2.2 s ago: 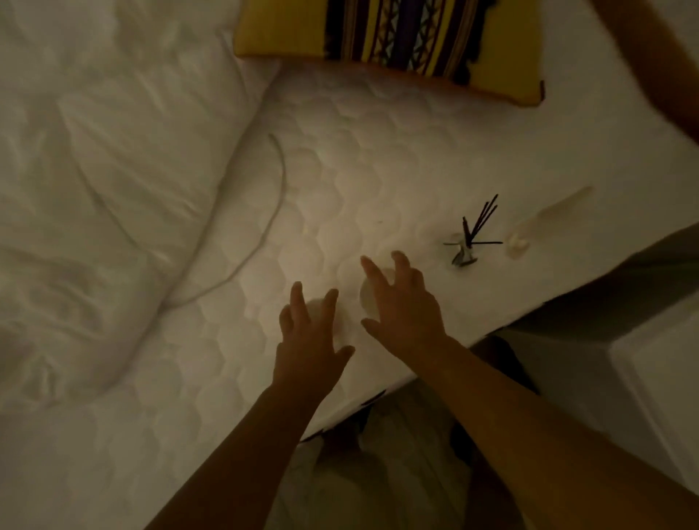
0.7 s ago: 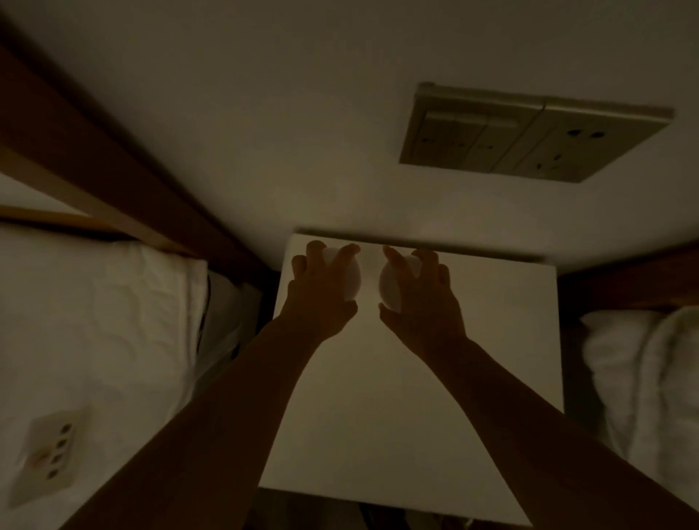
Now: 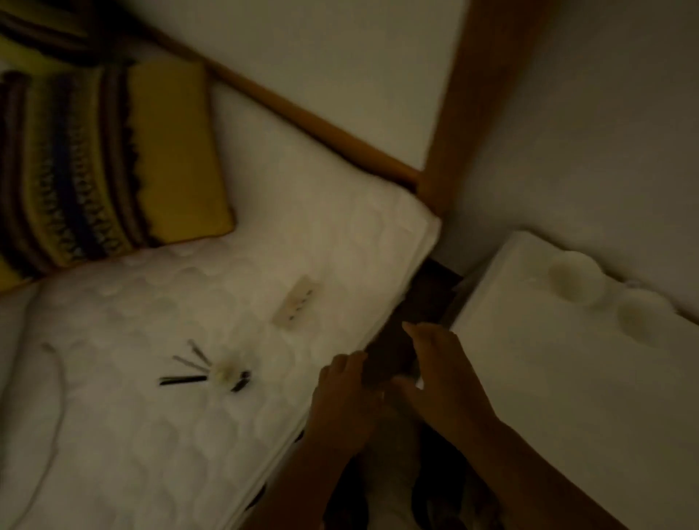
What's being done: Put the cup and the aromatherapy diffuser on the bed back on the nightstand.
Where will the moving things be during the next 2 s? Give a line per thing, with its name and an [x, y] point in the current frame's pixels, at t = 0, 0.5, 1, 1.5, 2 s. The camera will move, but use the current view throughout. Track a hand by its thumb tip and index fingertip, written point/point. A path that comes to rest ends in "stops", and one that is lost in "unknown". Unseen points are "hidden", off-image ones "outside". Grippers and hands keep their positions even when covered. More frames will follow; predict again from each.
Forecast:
small no-smoking sign: [296, 303] [296, 303] [340, 317] [613, 409] outside
reed diffuser with white flower: [227, 378] [227, 378] [266, 349] [550, 372] outside
left hand: [381, 386]/[366, 348] [253, 397]/[217, 373] [286, 356]/[266, 332] [561, 397]/[555, 358] outside
right hand: [390, 377]/[407, 321] [304, 315]/[283, 276] [334, 320]/[343, 308] [616, 412]/[632, 411] outside

